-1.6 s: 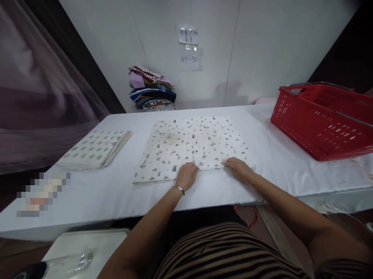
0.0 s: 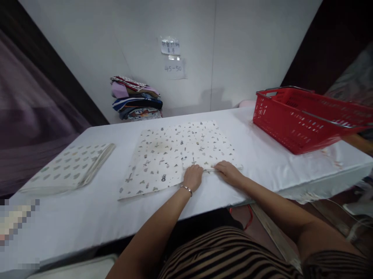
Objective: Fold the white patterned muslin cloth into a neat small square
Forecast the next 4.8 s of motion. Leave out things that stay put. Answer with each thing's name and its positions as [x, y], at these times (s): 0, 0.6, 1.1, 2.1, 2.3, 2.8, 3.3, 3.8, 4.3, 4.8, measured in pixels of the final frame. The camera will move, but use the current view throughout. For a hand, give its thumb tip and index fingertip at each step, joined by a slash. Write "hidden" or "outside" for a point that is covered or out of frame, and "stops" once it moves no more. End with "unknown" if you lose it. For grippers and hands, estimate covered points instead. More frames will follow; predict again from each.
right hand: [217, 171]/[213, 169] [242, 161]/[242, 165] [238, 163]/[242, 166] [239, 165]/[242, 165] [235, 157]/[237, 156] [235, 166]/[241, 166] [238, 163]/[241, 162] [232, 159]/[236, 158] [231, 165]/[238, 166] unknown

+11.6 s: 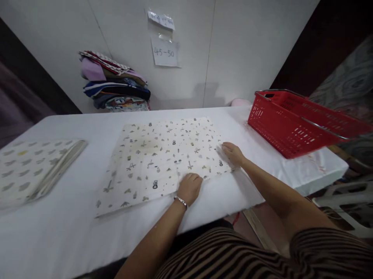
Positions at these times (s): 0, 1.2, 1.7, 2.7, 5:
right hand: [224, 147]/[221, 145] [238, 163]/[240, 166] [238, 165]/[240, 167] [237, 166]/[241, 168] [239, 165]/[242, 165]

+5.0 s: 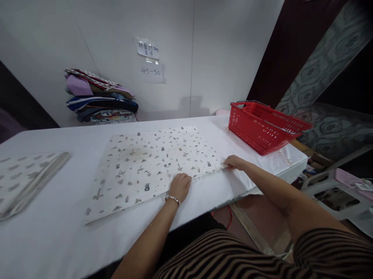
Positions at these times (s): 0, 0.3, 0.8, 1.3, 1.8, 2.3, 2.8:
white patterned muslin cloth: [161, 157] [162, 156] [165, 157] [165, 156] [165, 156] [173, 157] [173, 158]
left hand: [190, 180]/[192, 180] [188, 179]/[191, 179] [186, 178]/[189, 178] [183, 178]/[186, 178] [181, 184]/[186, 182] [170, 190]/[172, 188] [131, 204]/[135, 200]

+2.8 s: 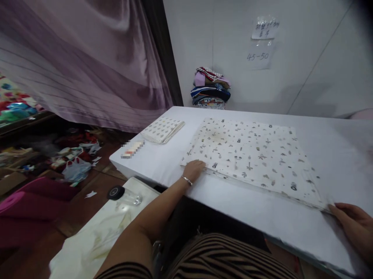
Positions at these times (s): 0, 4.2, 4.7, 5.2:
left hand: [203, 167]/[206, 166] [206, 149]/[206, 145] [206, 169]/[209, 168] [215, 171]/[218, 171]

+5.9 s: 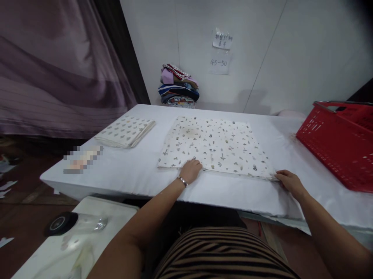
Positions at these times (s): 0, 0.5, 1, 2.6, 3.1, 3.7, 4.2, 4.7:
left hand: [199, 167]/[200, 169] [200, 167]/[201, 169] [199, 168]/[199, 170] [202, 172]/[204, 171] [176, 168]/[179, 166] [158, 168]/[158, 165] [159, 170]/[160, 166] [157, 172]/[157, 168]

